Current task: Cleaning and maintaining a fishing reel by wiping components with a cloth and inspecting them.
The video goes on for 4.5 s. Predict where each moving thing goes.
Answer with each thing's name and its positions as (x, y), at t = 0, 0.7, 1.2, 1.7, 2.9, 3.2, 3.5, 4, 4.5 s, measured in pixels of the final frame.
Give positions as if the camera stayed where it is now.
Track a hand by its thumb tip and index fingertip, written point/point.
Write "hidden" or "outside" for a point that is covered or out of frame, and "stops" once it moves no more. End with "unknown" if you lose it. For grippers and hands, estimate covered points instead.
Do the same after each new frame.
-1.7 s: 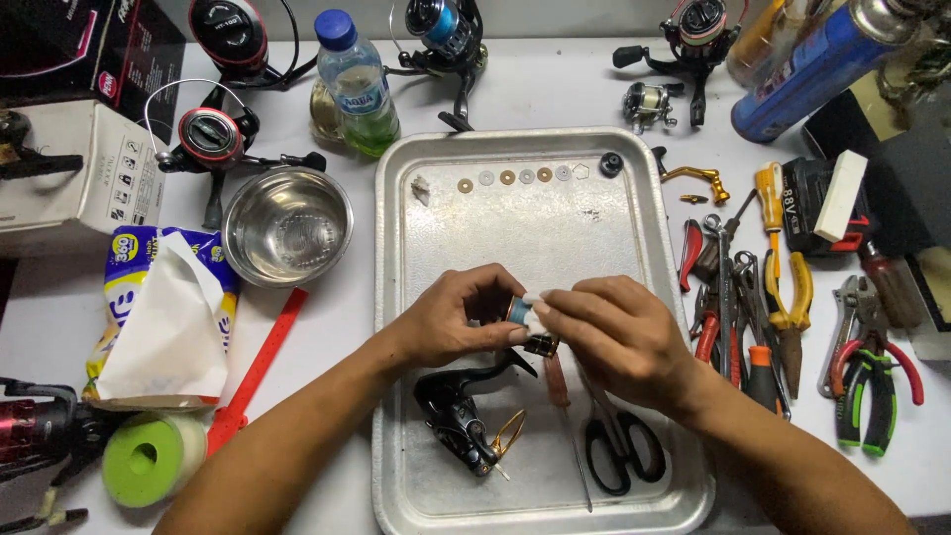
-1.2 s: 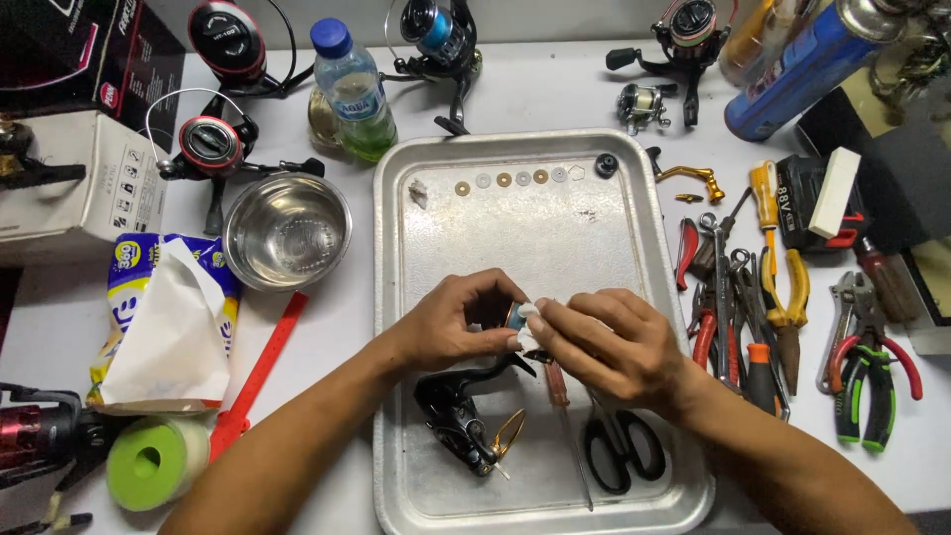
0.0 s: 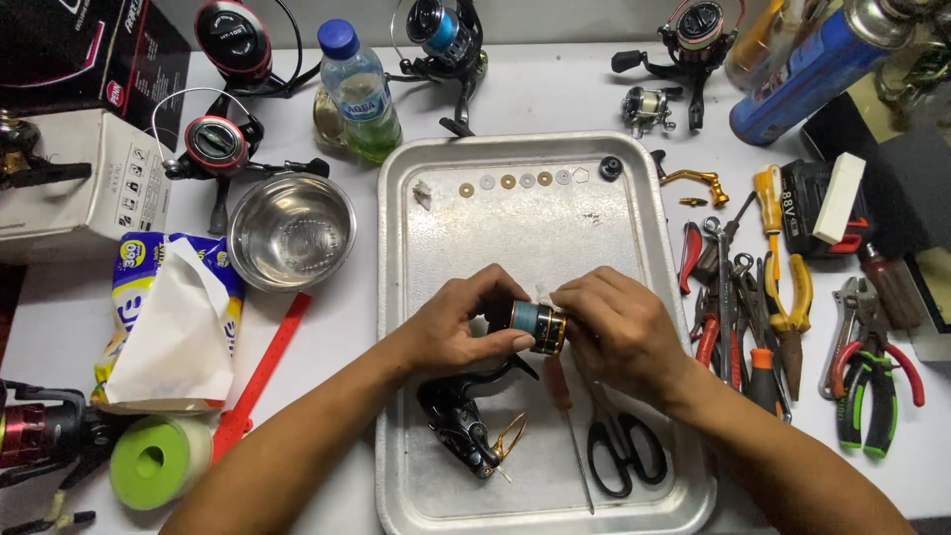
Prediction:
crumpled white tissue: (541, 294) (542, 317) (543, 310) (543, 298) (568, 341) (545, 296) (539, 315) (543, 301) (560, 323)

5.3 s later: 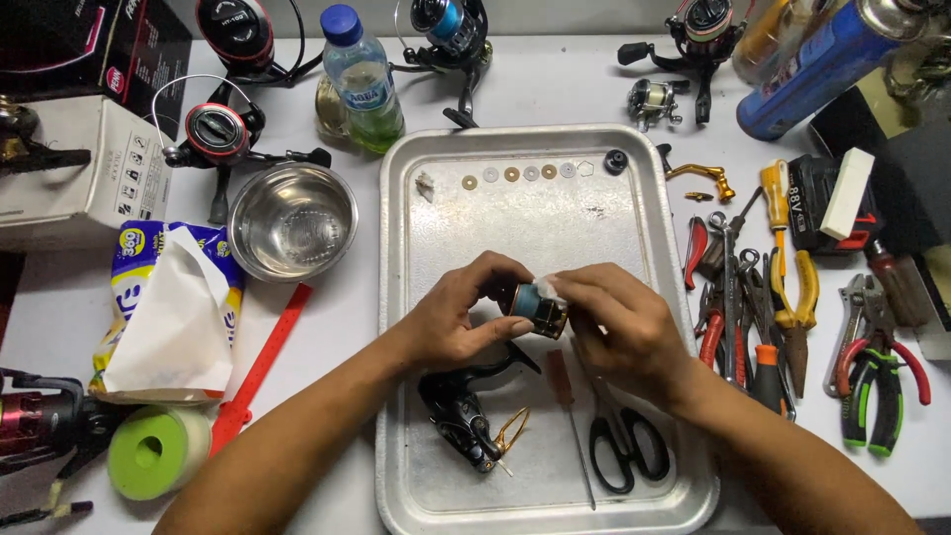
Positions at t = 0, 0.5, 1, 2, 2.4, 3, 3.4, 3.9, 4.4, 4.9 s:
crumpled white tissue: (545, 288) (570, 327) (573, 329) (536, 326) (538, 313) (576, 329) (542, 291) (595, 274) (569, 340) (545, 306)
left hand: (530, 326)/(534, 277) (529, 323)/(533, 276) (530, 326)/(535, 278) (526, 324)/(532, 290) (526, 322)/(529, 284) (528, 330)/(532, 278) (527, 311)/(529, 278) (520, 303)/(520, 264) (528, 322)/(529, 275) (529, 329)/(533, 283)
right hand: (566, 292)/(547, 284) (571, 298)/(556, 291) (573, 301)/(560, 297) (552, 328)/(534, 319) (561, 309)/(535, 300) (570, 298)/(557, 291) (560, 295)/(541, 290) (608, 268)/(595, 258) (568, 301)/(547, 285) (560, 300)/(540, 295)

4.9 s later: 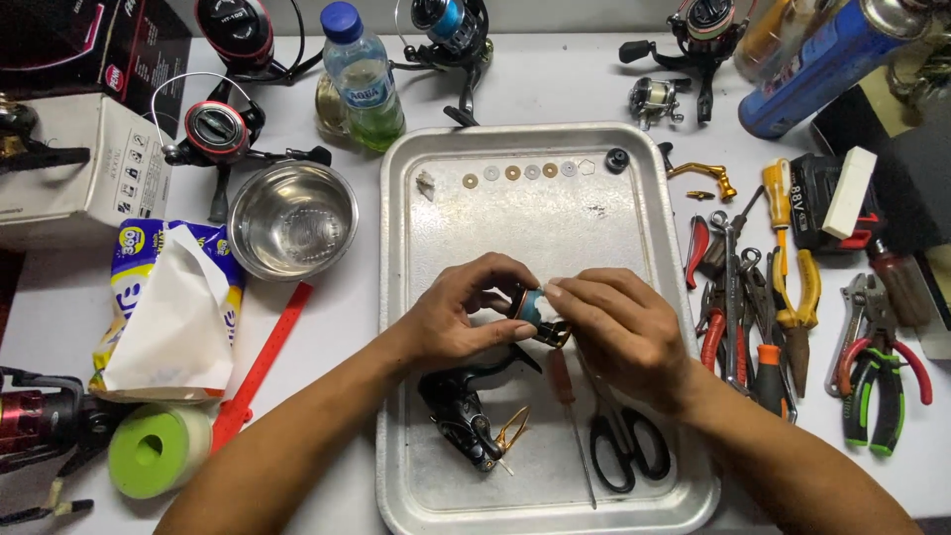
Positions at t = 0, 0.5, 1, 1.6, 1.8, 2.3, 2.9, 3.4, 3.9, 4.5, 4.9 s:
black and gold reel spool with blue line: (542, 317) (541, 316) (544, 314) (545, 313) (543, 316) (543, 317) (545, 314) (542, 317) (524, 308) (529, 348) (529, 351)
crumpled white tissue: (547, 306) (549, 303) (569, 336) (550, 292) (551, 291) (574, 341) (585, 327) (565, 316) (592, 366) (586, 347) (587, 346)
left hand: (531, 329)/(535, 282) (529, 328)/(533, 283) (529, 325)/(531, 280) (530, 334)/(534, 269) (530, 325)/(532, 287) (530, 328)/(531, 286) (533, 334)/(538, 287) (533, 333)/(538, 288) (509, 311)/(526, 266) (515, 349)/(549, 307) (514, 355)/(550, 312)
right hand: (562, 300)/(543, 295) (565, 300)/(547, 296) (564, 297)/(553, 290) (572, 293)/(553, 290) (564, 299)/(554, 290) (562, 299)/(555, 293) (565, 301)/(552, 288) (566, 298)/(547, 290) (562, 308)/(546, 315) (571, 307)/(563, 300) (570, 305)/(565, 297)

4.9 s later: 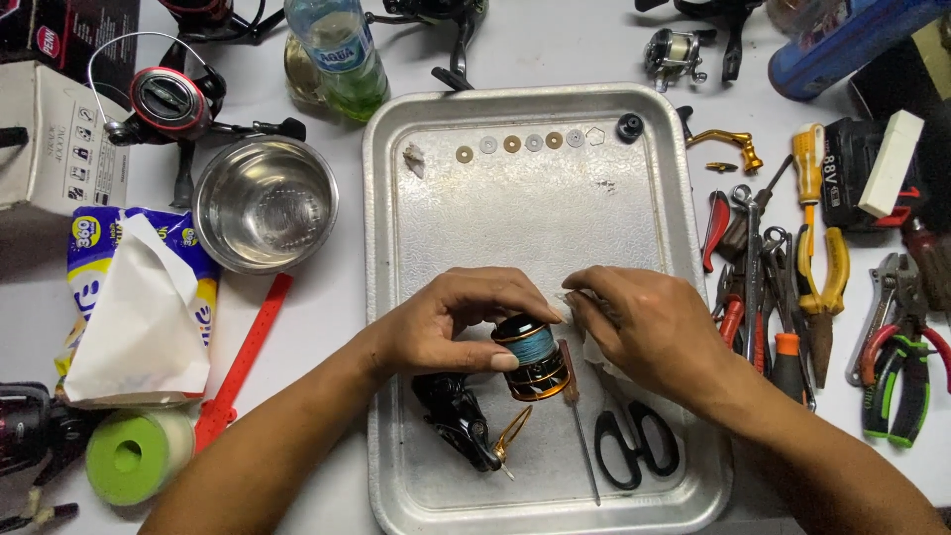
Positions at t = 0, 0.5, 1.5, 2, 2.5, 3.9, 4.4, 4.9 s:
black and gold reel spool with blue line: (530, 358) (532, 349) (543, 309) (561, 283) (567, 303) (546, 324) (542, 304) (553, 306)
crumpled white tissue: (593, 342) (593, 331) (589, 332) (591, 328) (594, 361) (558, 309) (587, 359) (581, 356)
left hand: (513, 363)/(554, 313) (516, 354)/(552, 302) (523, 328)/(526, 283) (531, 311)/(532, 295) (534, 316)/(540, 310) (538, 347)/(546, 290) (532, 332)/(536, 273) (530, 321)/(540, 286)
right hand: (575, 296)/(570, 287) (579, 287)/(571, 278) (585, 292)/(567, 282) (597, 276)/(588, 271) (602, 289)/(590, 283) (572, 304)/(552, 313) (574, 298)/(557, 299) (576, 290)/(561, 291)

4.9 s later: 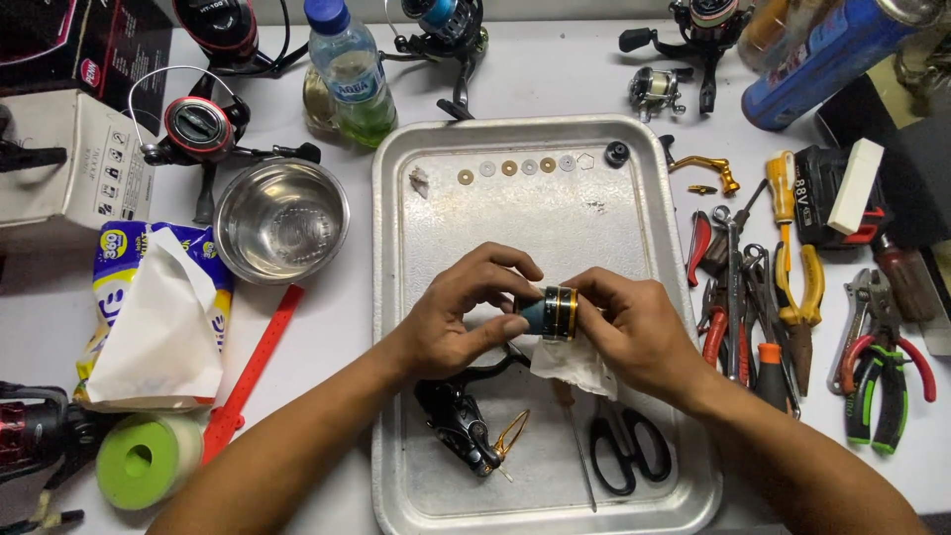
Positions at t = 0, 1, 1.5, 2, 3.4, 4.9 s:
black and gold reel spool with blue line: (548, 312) (545, 314) (544, 315) (535, 279) (543, 306) (542, 308)
crumpled white tissue: (575, 361) (559, 287) (573, 336) (581, 331) (583, 342) (586, 342)
left hand: (526, 323)/(536, 291) (533, 331)/(538, 282) (536, 332)/(539, 285) (511, 292)/(518, 248) (531, 326)/(535, 286) (528, 330)/(535, 282)
right hand: (570, 299)/(555, 301) (572, 295)/(557, 287) (576, 293)/(553, 281) (577, 300)/(557, 261) (574, 294)/(558, 284) (575, 300)/(559, 287)

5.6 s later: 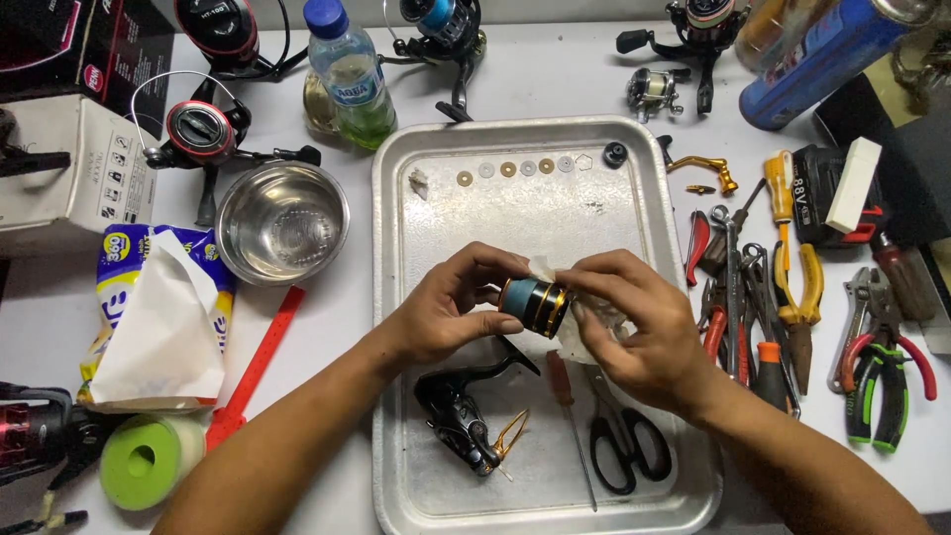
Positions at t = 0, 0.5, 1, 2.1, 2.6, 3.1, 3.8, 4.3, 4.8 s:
black and gold reel spool with blue line: (535, 305) (539, 311) (538, 307) (540, 300) (526, 285) (523, 288) (529, 307) stops
crumpled white tissue: (585, 324) (581, 328) (580, 329) (574, 338) (582, 334) (576, 305) (569, 337) stops
left hand: (518, 324)/(520, 272) (526, 329)/(529, 279) (525, 314)/(524, 277) (526, 314)/(526, 277) (513, 291)/(510, 279) (508, 276)/(508, 283) (521, 279)/(515, 310) (526, 294)/(521, 310) (522, 280)/(516, 311)
right hand: (576, 303)/(562, 278) (572, 294)/(556, 282) (563, 300)/(544, 279) (566, 295)/(553, 287) (564, 290)/(548, 278) (565, 289)/(554, 252) (556, 303)/(541, 282) stops

